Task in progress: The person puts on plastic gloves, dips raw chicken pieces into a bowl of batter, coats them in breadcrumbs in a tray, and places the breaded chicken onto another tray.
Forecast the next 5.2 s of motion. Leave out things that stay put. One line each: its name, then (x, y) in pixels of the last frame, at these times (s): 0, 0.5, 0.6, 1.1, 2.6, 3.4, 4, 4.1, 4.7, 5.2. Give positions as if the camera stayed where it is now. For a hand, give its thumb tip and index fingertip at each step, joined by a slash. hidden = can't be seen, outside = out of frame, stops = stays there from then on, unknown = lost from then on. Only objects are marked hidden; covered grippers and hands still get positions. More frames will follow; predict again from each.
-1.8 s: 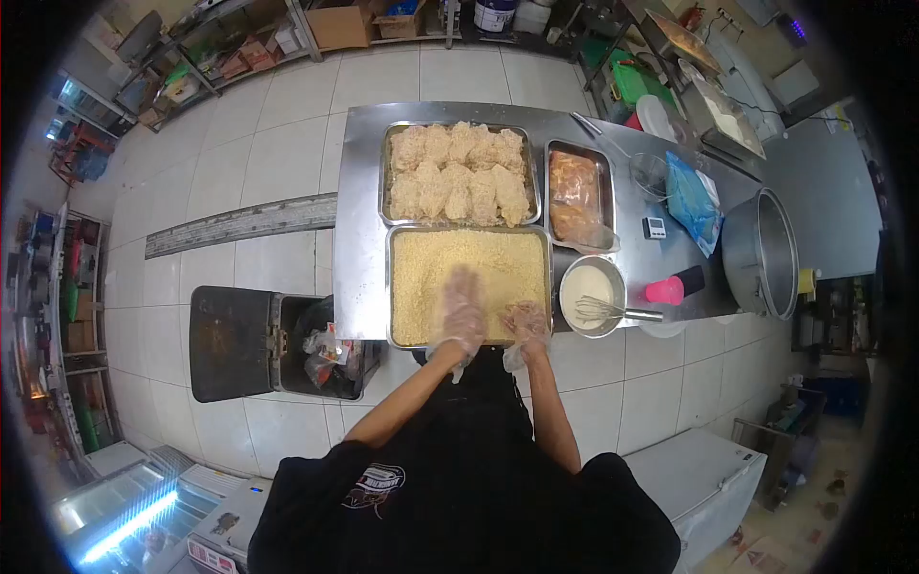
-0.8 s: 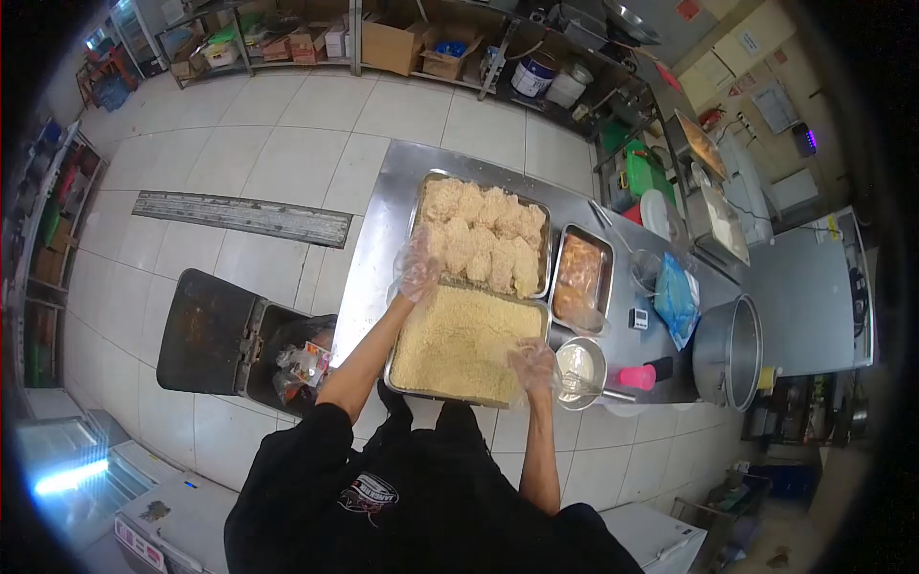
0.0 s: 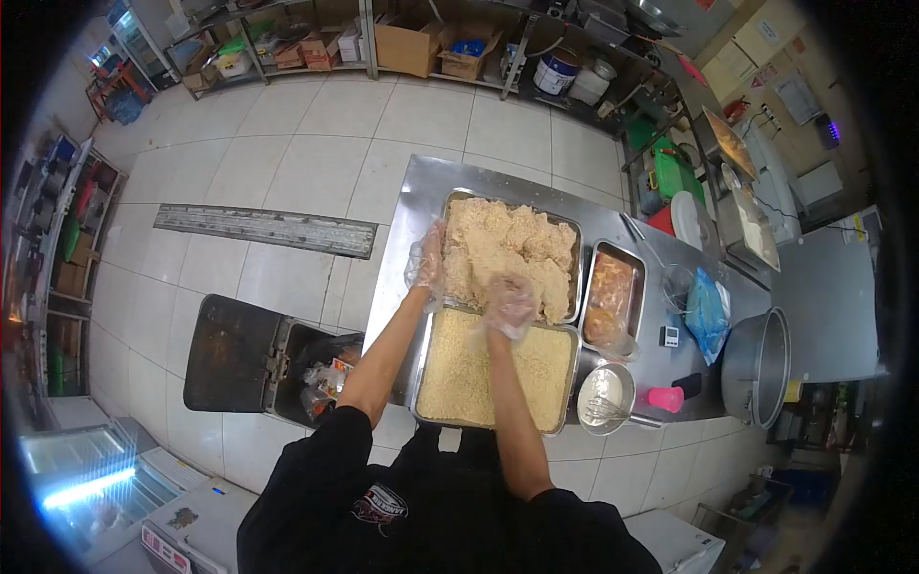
breaded chicken piece: (505, 291) (532, 290) stops
chicken fillet: hidden hidden hidden hidden (667, 371) (646, 409) (620, 390) (607, 389) (625, 392) (597, 384)
left hand: (430, 226)/(445, 221) (472, 271)/(463, 247) (482, 269)/(473, 242) (489, 276)/(483, 247) (668, 389)/(667, 368) (652, 406)/(646, 394) (618, 390)/(612, 382) (602, 387)/(599, 377) (631, 395)/(631, 379) (596, 401)/(598, 378)
right hand: (496, 277)/(506, 277) (507, 383)/(513, 377) (520, 395)/(525, 390) (575, 411)/(576, 401) (669, 360)/(673, 350) (646, 406)/(648, 398) (635, 386)/(638, 377) (626, 377)/(628, 366) (618, 393)/(624, 379) (602, 381)/(607, 382)

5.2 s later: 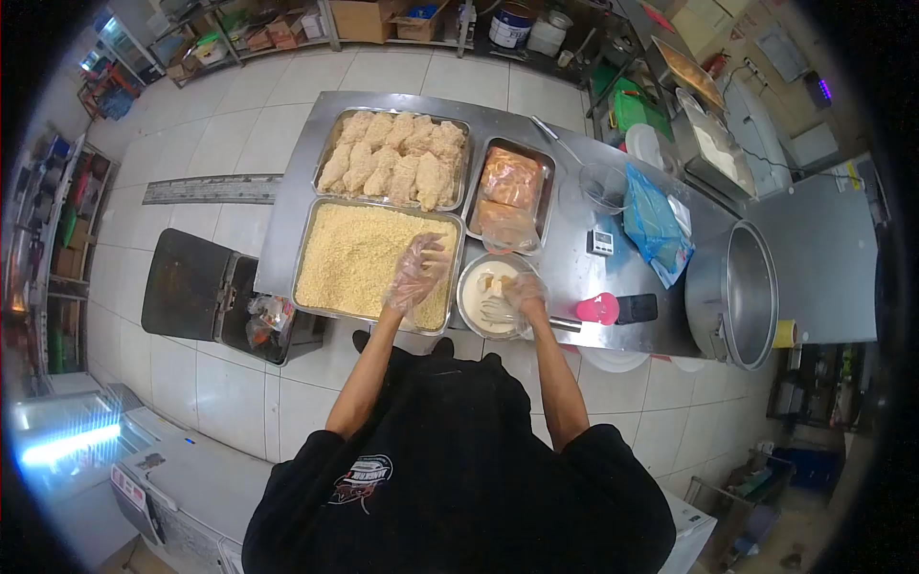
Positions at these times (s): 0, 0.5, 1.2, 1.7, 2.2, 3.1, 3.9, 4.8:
chicken fillet: (501, 287) (514, 285) (530, 279) (441, 279) (443, 275) (414, 245) hidden hidden
left hand: (444, 268)/(438, 238) (387, 248)/(389, 219) (368, 277)/(376, 251) (333, 282)/(347, 261) (333, 280)/(347, 259) (339, 273)/(348, 249) (352, 283)/(351, 263) (342, 270)/(347, 242)
right hand: (505, 283)/(516, 287) (507, 279)/(515, 281) (525, 282)/(535, 287) (493, 270)/(501, 283) (438, 283)/(449, 276) (430, 250)/(436, 253) (383, 287)/(390, 271) (406, 271)/(430, 249)

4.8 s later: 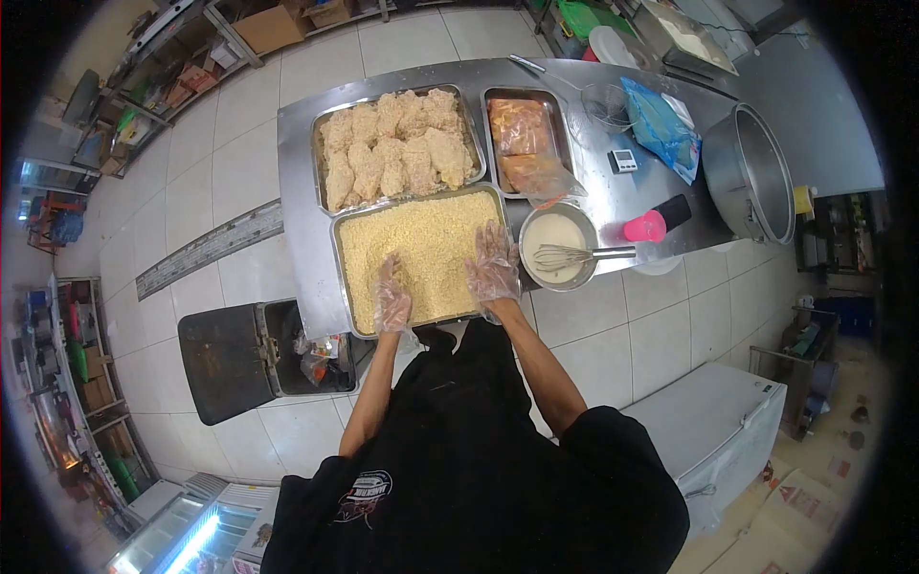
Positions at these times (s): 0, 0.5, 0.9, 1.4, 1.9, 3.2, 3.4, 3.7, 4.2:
left hand: (401, 284)/(395, 254) (385, 291)/(375, 260) (383, 283)/(369, 255) (377, 290)/(359, 261) (378, 290)/(365, 260) (400, 269)/(387, 242) (409, 265)/(402, 234) (415, 245)/(420, 216) (395, 273)/(386, 252)
right hand: (470, 260)/(484, 229) (440, 246)/(446, 214) (472, 271)/(476, 237) (458, 252)/(456, 219) (473, 257)/(468, 225) (449, 255)/(464, 236) (426, 253)/(456, 224) (433, 257)/(455, 225) (475, 273)/(463, 256)

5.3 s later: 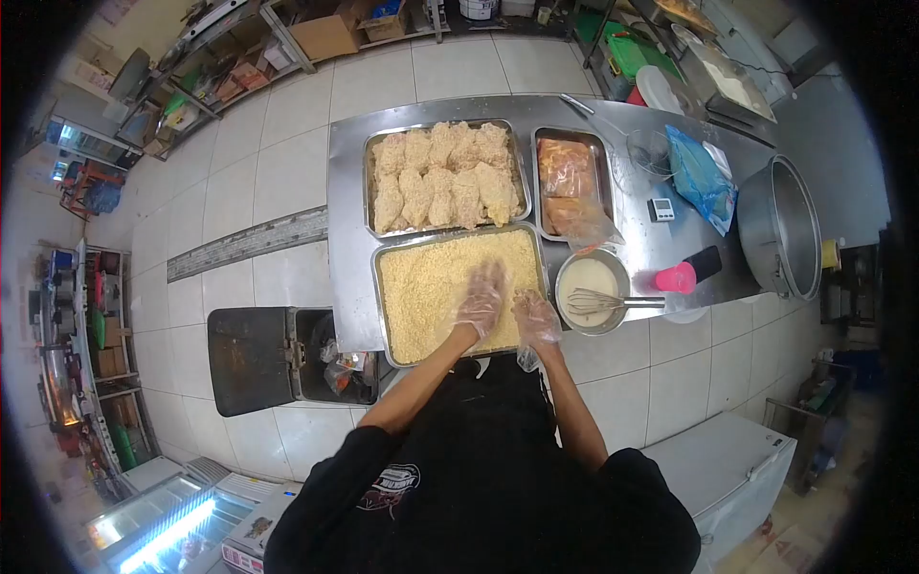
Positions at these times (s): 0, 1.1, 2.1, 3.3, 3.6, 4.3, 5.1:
chicken fillet: hidden hidden (518, 284) (486, 140) stops
left hand: (490, 292)/(494, 260) (466, 299)/(468, 261) (405, 333)/(392, 294) (424, 324)/(430, 283) (437, 339)/(439, 300) (514, 370)/(507, 340) (550, 362)/(555, 325)
right hand: (519, 301)/(518, 299) (508, 280)/(521, 274) (507, 280)/(517, 262) (605, 257)/(612, 253) (580, 226)/(584, 218) (593, 217)/(595, 208) (555, 219)/(559, 204)

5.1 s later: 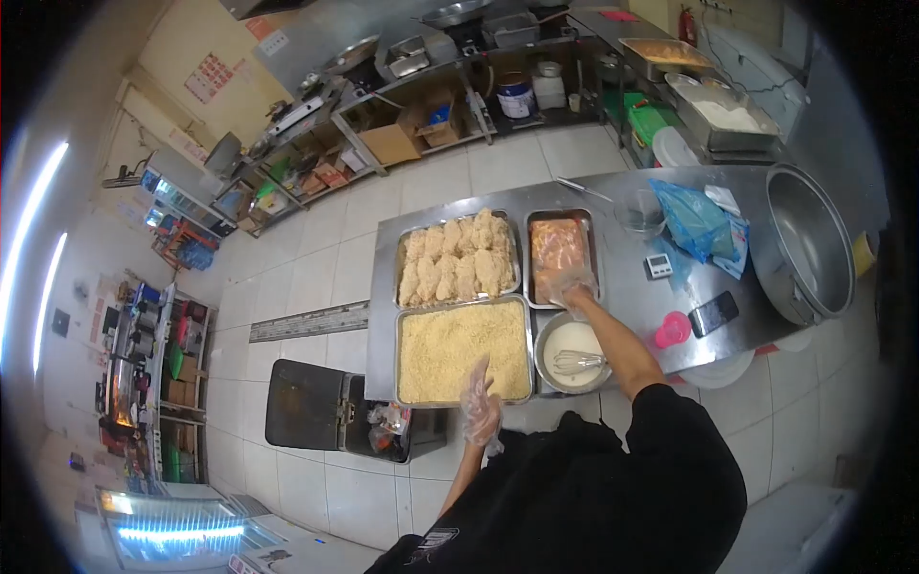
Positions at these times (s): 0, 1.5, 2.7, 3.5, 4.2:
chicken fillet: hidden (571, 337) (566, 338) (478, 337) hidden
left hand: (492, 396)/(487, 360) (548, 337)/(548, 334) (466, 363)/(468, 340) (422, 386)/(415, 361) (438, 376)/(440, 366)
right hand: (551, 291)/(556, 278) (579, 332)/(588, 329) (562, 334)/(564, 331) (477, 326)/(482, 323) (467, 376)/(476, 363)

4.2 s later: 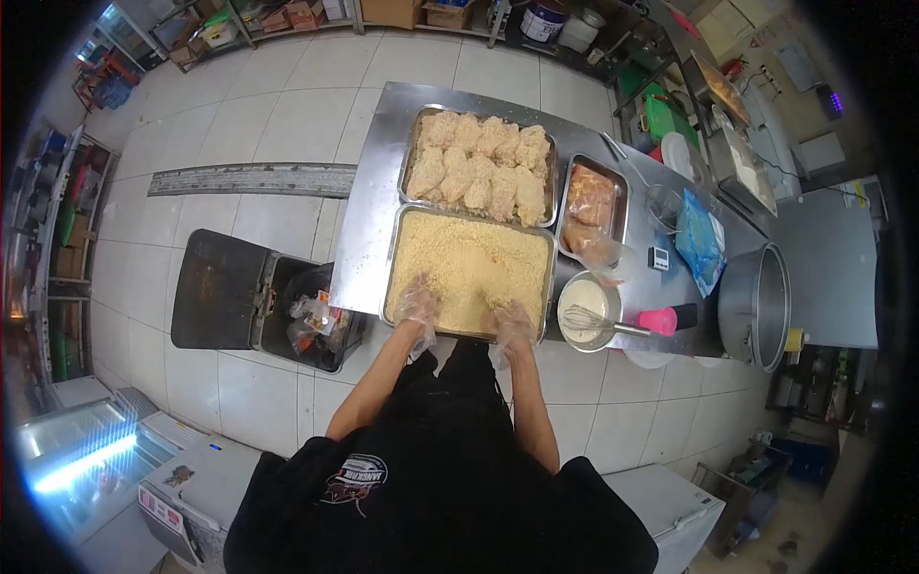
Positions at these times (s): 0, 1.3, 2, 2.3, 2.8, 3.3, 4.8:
chicken fillet: hidden (470, 265) (464, 281) (486, 264) (463, 278) hidden (514, 162)
left hand: (431, 293)/(430, 280) (433, 312)/(437, 291) (445, 278)/(442, 246) (437, 300)/(435, 265) (433, 295)/(424, 271) (478, 287)/(485, 260) (389, 278)/(379, 237)
right hand: (491, 311)/(498, 296) (488, 302)/(504, 282) (478, 274)/(498, 269) (481, 272)/(499, 256) (483, 301)/(486, 291) (505, 301)/(511, 299) (531, 162)/(539, 163)

